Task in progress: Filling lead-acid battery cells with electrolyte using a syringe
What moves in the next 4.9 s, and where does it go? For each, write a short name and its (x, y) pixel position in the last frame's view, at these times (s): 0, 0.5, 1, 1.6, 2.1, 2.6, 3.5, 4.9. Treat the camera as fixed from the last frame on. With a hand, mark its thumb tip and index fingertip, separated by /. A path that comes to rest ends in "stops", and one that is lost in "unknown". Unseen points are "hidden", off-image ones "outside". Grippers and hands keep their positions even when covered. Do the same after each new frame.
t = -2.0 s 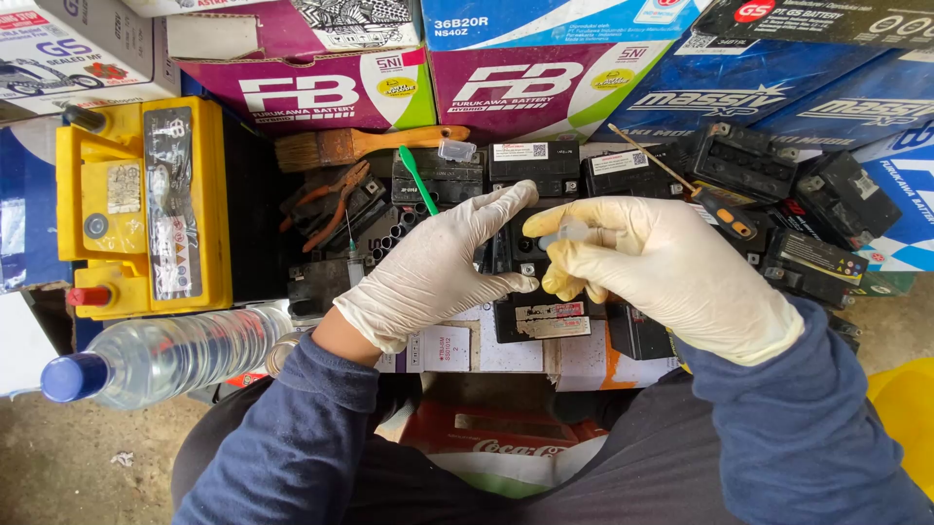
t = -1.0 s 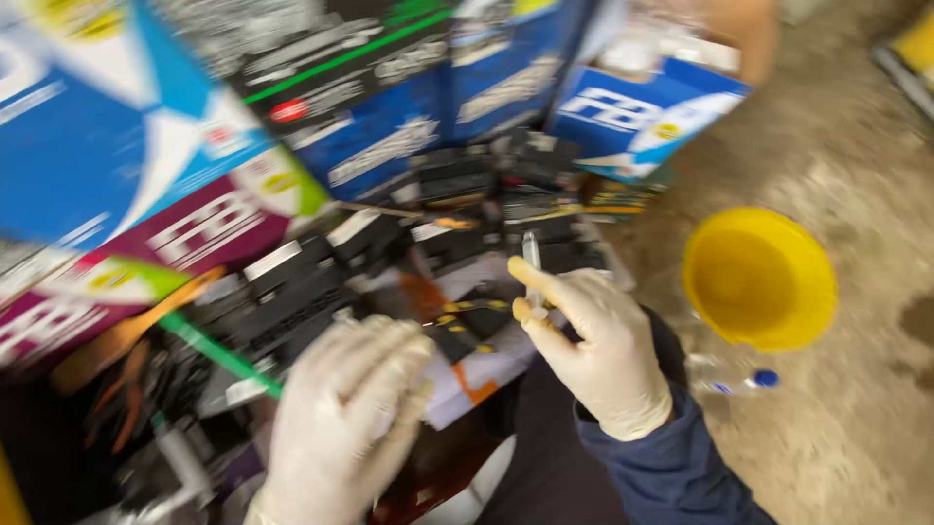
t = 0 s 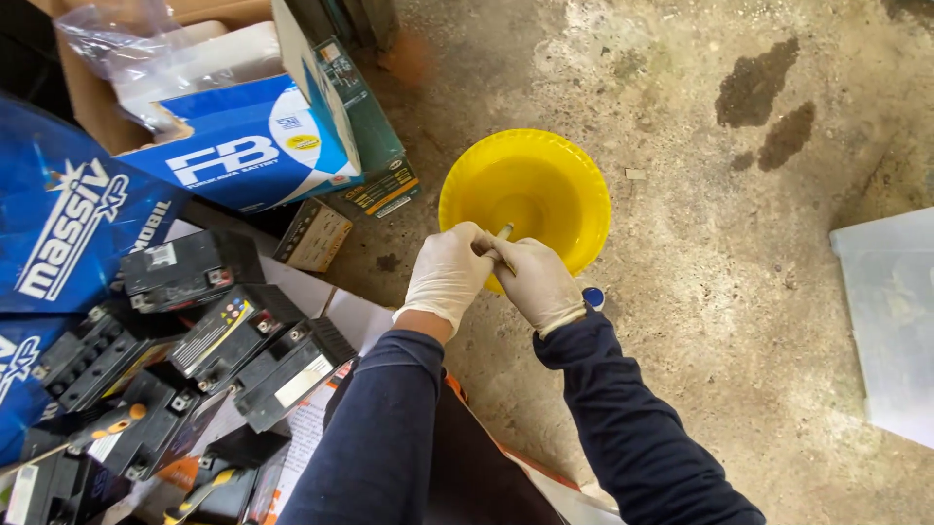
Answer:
small clear plastic syringe: (501, 239) (495, 234) (495, 230) (500, 240) (502, 230) (369, 285) outside outside
left hand: (493, 250)/(484, 250) (486, 243)/(477, 236) (493, 232)/(478, 231) (493, 247)/(489, 234) (484, 248)/(477, 235) (349, 349)/(291, 264) outside outside
right hand: (492, 263)/(486, 244) (493, 257)/(481, 241) (501, 247)/(487, 235) (504, 243)/(496, 223) (499, 241)/(500, 224) (353, 312)/(354, 296) outside outside

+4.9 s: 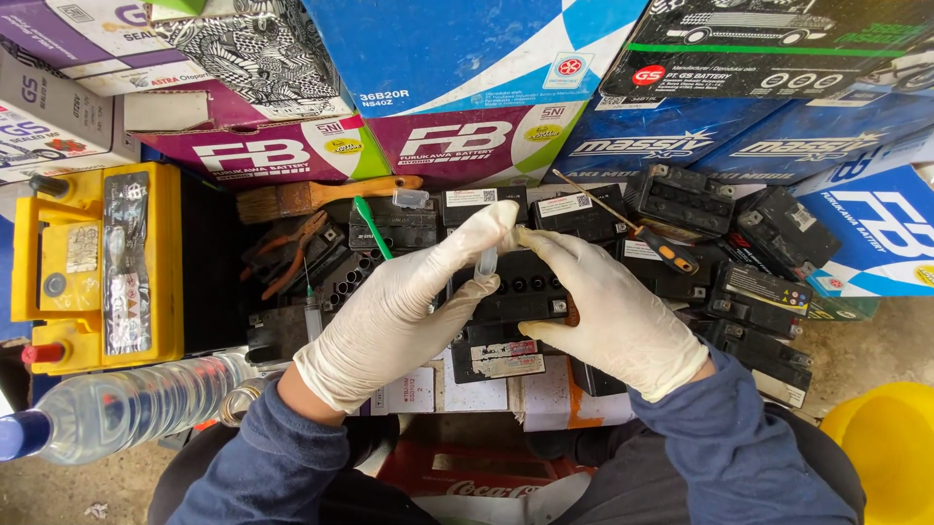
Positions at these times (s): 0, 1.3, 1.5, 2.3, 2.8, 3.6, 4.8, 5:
small clear plastic syringe: (486, 262) hidden hidden hidden hidden hidden (492, 285) (493, 284)
left hand: (482, 286)/(501, 214) (489, 301)/(509, 258) (488, 302)/(510, 257) (491, 301)/(505, 260) (491, 304)/(508, 264) (489, 302)/(509, 261) (495, 307)/(507, 235) (483, 287)/(471, 204)

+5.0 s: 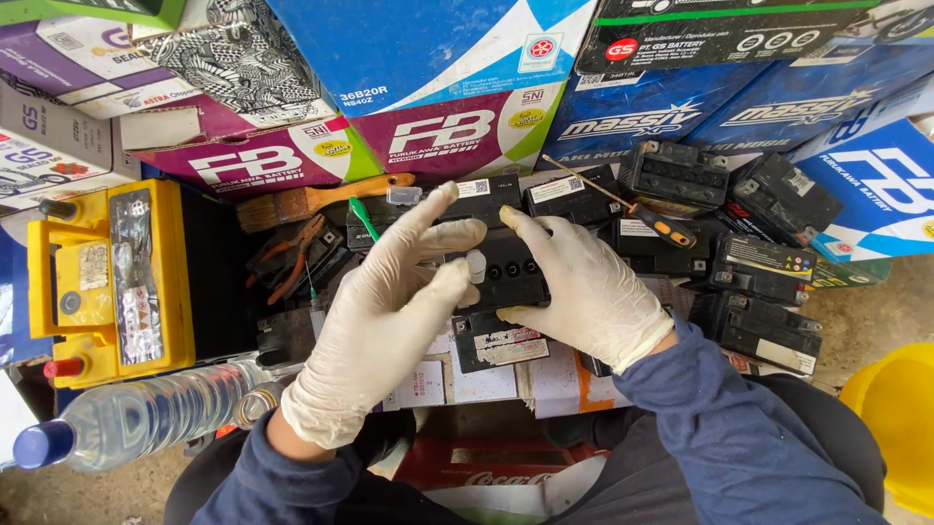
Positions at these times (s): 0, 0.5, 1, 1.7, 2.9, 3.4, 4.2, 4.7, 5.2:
small clear plastic syringe: (476, 267) hidden hidden hidden hidden outside outside (911, 420) hidden
left hand: (465, 270)/(450, 190) (491, 247)/(480, 195) (497, 244)/(479, 199) (480, 245)/(474, 210) (784, 421)/(872, 334) outside (929, 450)/(932, 444) (885, 420)/(881, 417) (894, 421)/(888, 417)
right hand: (503, 318)/(505, 213) (502, 312)/(501, 209) (504, 314)/(500, 211) (504, 314)/(502, 207) (746, 386)/(793, 325) outside (915, 452)/(922, 435) (896, 430)/(901, 415) (886, 429)/(884, 405)

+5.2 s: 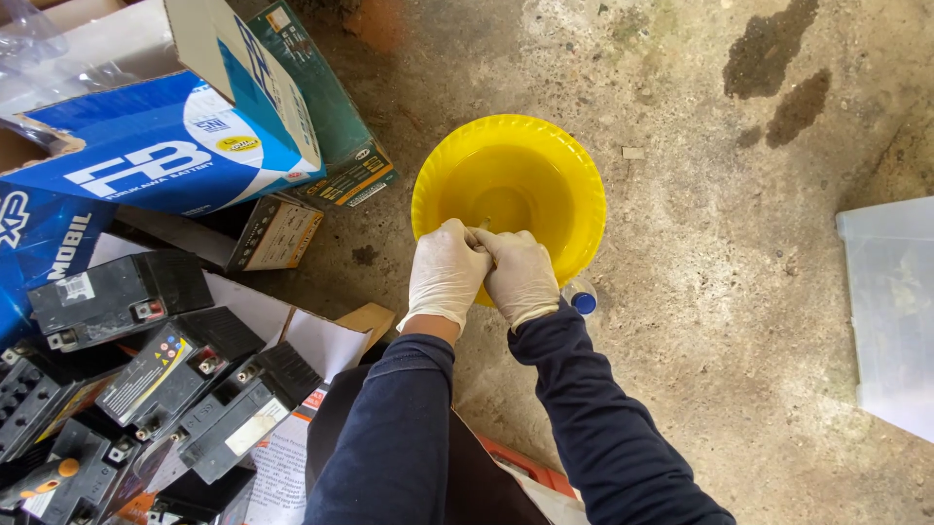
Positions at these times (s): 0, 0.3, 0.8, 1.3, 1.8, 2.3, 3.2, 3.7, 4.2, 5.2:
small clear plastic syringe: hidden hidden hidden (482, 243) (421, 274) outside outside outside outside outside
left hand: (477, 249)/(469, 253) (476, 247)/(470, 251) (483, 252)/(475, 252) (473, 259)/(469, 256) (389, 357)/(357, 268) outside outside outside outside outside
right hand: (487, 253)/(469, 235) (488, 248)/(472, 238) (491, 241)/(483, 229) (489, 239)/(485, 227) (407, 308)/(412, 284) outside outside outside outside outside

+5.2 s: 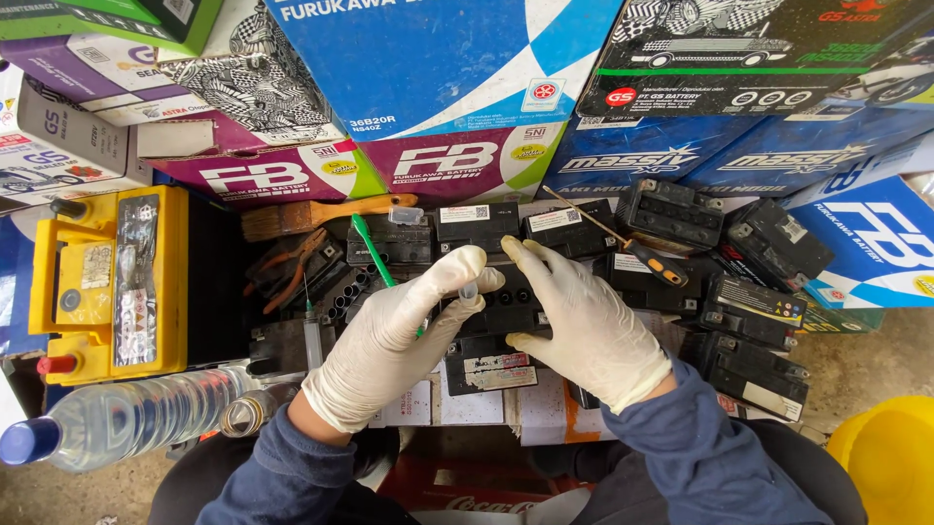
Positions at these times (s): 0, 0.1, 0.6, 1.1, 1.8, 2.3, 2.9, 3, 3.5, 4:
left hand: (471, 307)/(477, 266) (469, 306)/(477, 269) (472, 309)/(472, 270) (474, 308)/(476, 264) (473, 309)/(481, 262) (476, 308)/(481, 261) (479, 313)/(485, 274) (480, 313)/(485, 270) (480, 304)/(484, 263) (486, 311)/(499, 266)
right hand: (510, 343)/(507, 240) (513, 345)/(507, 237) (511, 346)/(506, 243) (505, 349)/(506, 244) (490, 345)/(506, 242) stops

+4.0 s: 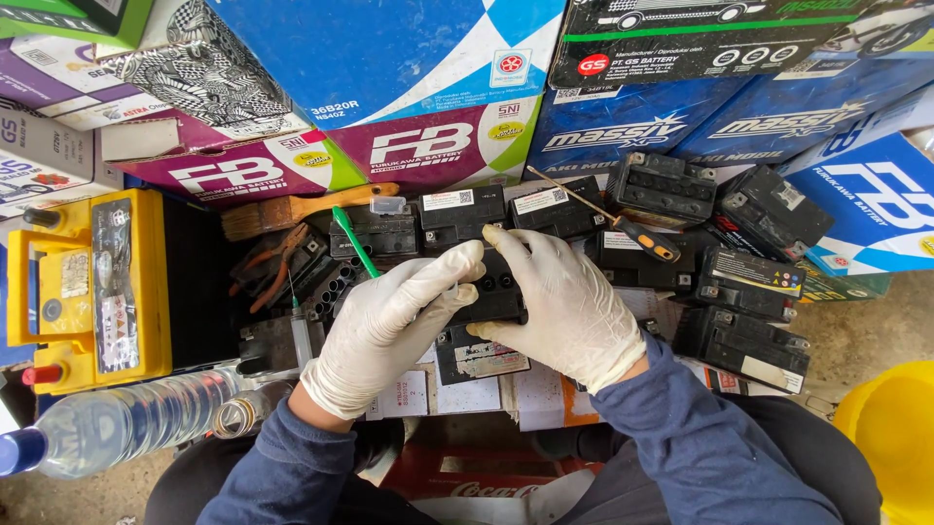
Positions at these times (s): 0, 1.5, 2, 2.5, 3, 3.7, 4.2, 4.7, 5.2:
small clear plastic syringe: hidden hidden hidden hidden hidden (430, 279) (685, 384) outside outside
left hand: (463, 298)/(469, 251) (459, 253)/(454, 206) (455, 249)/(445, 206) (444, 247)/(446, 212) (466, 255)/(454, 210) (425, 244)/(441, 200) (512, 357)/(525, 252) outside outside
right hand: (474, 330)/(487, 229) (479, 320)/(487, 224) (468, 323)/(486, 222) (467, 321)/(484, 225) (473, 320)/(489, 229) (475, 325)/(488, 222) (517, 335)/(528, 242) outside outside

